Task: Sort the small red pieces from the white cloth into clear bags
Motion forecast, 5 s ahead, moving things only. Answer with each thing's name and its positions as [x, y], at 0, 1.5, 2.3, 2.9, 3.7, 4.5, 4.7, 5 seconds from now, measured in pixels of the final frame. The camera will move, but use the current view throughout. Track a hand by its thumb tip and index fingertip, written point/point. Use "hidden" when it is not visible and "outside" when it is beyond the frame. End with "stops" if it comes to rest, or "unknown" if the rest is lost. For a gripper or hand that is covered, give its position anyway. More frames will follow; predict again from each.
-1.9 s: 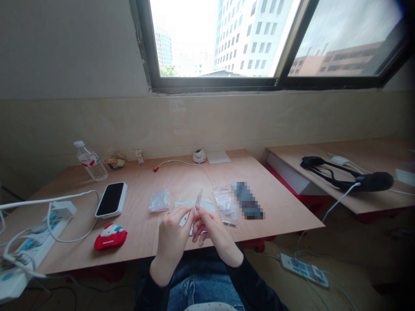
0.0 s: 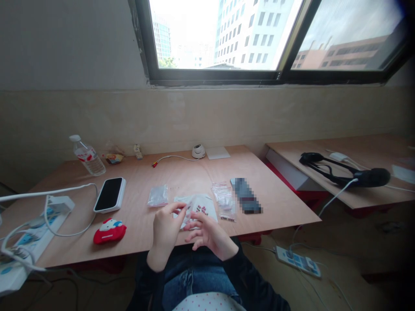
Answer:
small clear zip bag: [189, 214] [204, 213] [206, 214] [207, 214] [193, 239] [190, 235] [190, 230] [189, 230]
left hand: [185, 209]/[187, 207] [188, 218]/[187, 202] [197, 224]/[192, 207] [194, 222]/[190, 206] [192, 212]/[194, 215] [184, 208]/[184, 211] stops
right hand: [194, 212]/[188, 220] [202, 207]/[203, 205] [200, 219]/[211, 207] [199, 217]/[208, 204] [199, 214]/[192, 232] [194, 232]/[198, 239] [195, 228]/[197, 237] [194, 232]/[197, 240]

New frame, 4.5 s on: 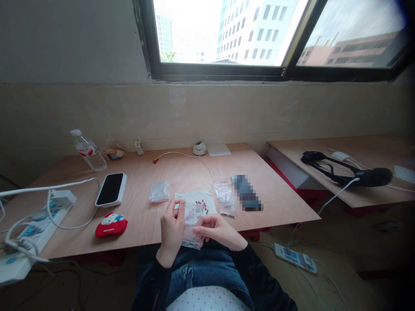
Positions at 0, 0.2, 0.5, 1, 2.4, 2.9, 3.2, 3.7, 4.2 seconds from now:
small clear zip bag: [191, 230] [191, 225] [189, 225] [196, 224] [195, 192] stops
left hand: [184, 203]/[185, 206] [182, 202]/[182, 204] [182, 202]/[182, 204] [189, 204]/[188, 206] [190, 207]/[190, 208] [191, 206]/[190, 210] [188, 206]/[188, 208] [188, 206]/[188, 208] [193, 211]/[193, 213]
right hand: [195, 227]/[198, 234] [196, 223]/[198, 232] [195, 227]/[198, 234] [207, 201]/[205, 213] [207, 207]/[207, 210] [206, 206]/[207, 209] [207, 207]/[204, 208] [206, 208]/[205, 209] [204, 210]/[203, 213]

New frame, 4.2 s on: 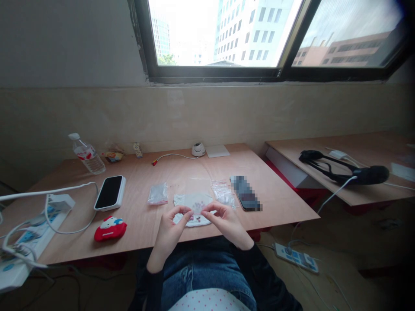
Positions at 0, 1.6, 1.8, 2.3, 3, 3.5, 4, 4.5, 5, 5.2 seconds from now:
small clear zip bag: [195, 194] [177, 187] [164, 185] [158, 192] [159, 192] [158, 192] [158, 193] hidden hidden hidden
stack of empty clear bags: [158, 194] [158, 194] [158, 194] [158, 194] [158, 194] [158, 194] [158, 194] [155, 192] [151, 188] [143, 192]
left hand: [192, 213]/[192, 215] [178, 201]/[179, 204] [162, 193]/[162, 197] [143, 190]/[134, 189] [123, 188]/[99, 189] [123, 188]/[99, 189] [122, 186]/[103, 187] [129, 187]/[112, 180] [153, 200]/[140, 182] [149, 198]/[142, 182]
right hand: [202, 212]/[202, 215] [182, 199]/[183, 204] [168, 194]/[170, 198] [166, 198]/[169, 194] [169, 197]/[172, 192] [169, 197]/[171, 194] [168, 198]/[170, 194] [161, 199]/[169, 190] [162, 200]/[161, 199] [160, 199]/[157, 197]

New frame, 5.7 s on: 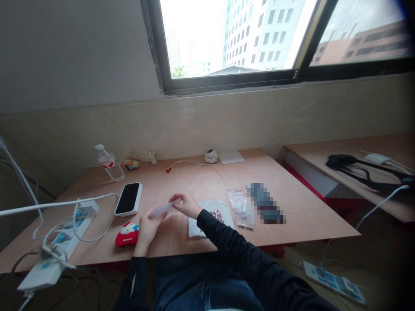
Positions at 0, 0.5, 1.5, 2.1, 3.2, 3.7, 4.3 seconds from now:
stack of empty clear bags: [163, 210] [167, 214] [171, 219] [174, 222] [161, 234] [163, 233] [171, 236]
left hand: [167, 214]/[163, 207] [167, 217]/[163, 211] [174, 218]/[171, 214] [168, 216]/[171, 216] [170, 233]/[160, 223] [169, 234]/[165, 232] [173, 232]/[172, 236]
right hand: [176, 207]/[169, 204] [180, 209]/[175, 194] [182, 190]/[188, 206] [183, 190]/[186, 208] [173, 214]/[172, 224] [180, 210]/[173, 226] [178, 202]/[187, 219]

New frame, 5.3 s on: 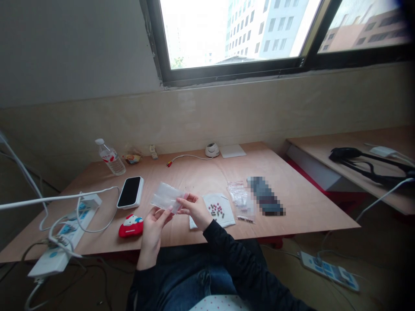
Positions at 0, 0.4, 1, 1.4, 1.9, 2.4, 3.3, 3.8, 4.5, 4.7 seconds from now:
clear zip bag with small pieces: [243, 205] [243, 205] [243, 205] [243, 205] [243, 205] [240, 202] [233, 182] [231, 185] [225, 185] [223, 187]
left hand: [172, 208]/[167, 203] [168, 204]/[163, 197] [169, 205]/[164, 200] [171, 202]/[171, 204] [172, 201]/[170, 200] [200, 205]/[197, 199] [234, 200]/[232, 185] [228, 199]/[229, 190] [228, 192]/[221, 201] [226, 195]/[218, 206]
right hand: [178, 199]/[180, 201] [177, 202]/[179, 203] [178, 199]/[178, 199] [181, 201]/[181, 197] [210, 198]/[207, 193] [248, 200]/[246, 189] [228, 178]/[228, 186] [229, 188]/[225, 195] [222, 184]/[226, 196] [220, 190]/[220, 201]

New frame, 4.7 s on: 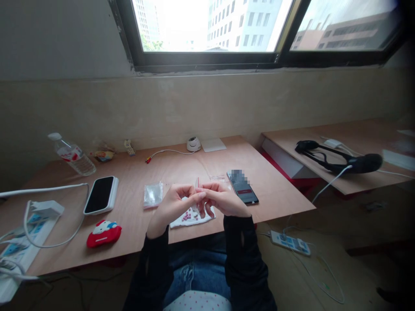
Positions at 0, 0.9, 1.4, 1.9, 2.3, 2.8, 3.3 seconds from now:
clear zip bag with small pieces: [198, 190] [200, 196] [200, 197] [195, 194] [194, 194] [195, 193] [184, 186]
left hand: [204, 195]/[196, 207] [206, 201]/[201, 212] [202, 195]/[201, 206] [195, 192]/[193, 201] [190, 189]/[190, 194] [191, 192]/[196, 189] [189, 190]/[187, 181]
right hand: [198, 191]/[198, 202] [203, 197]/[201, 205] [201, 192]/[203, 205] [195, 190]/[199, 202] [196, 193]/[201, 205] [196, 192]/[199, 203] [197, 180]/[196, 185]

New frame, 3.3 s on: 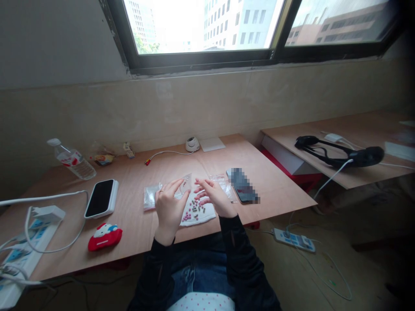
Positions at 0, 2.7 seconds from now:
clear zip bag with small pieces: [182, 187] [197, 190]
left hand: [188, 190]/[186, 182] [188, 205]/[184, 190]
right hand: [196, 180]/[195, 185] [188, 189]/[210, 177]

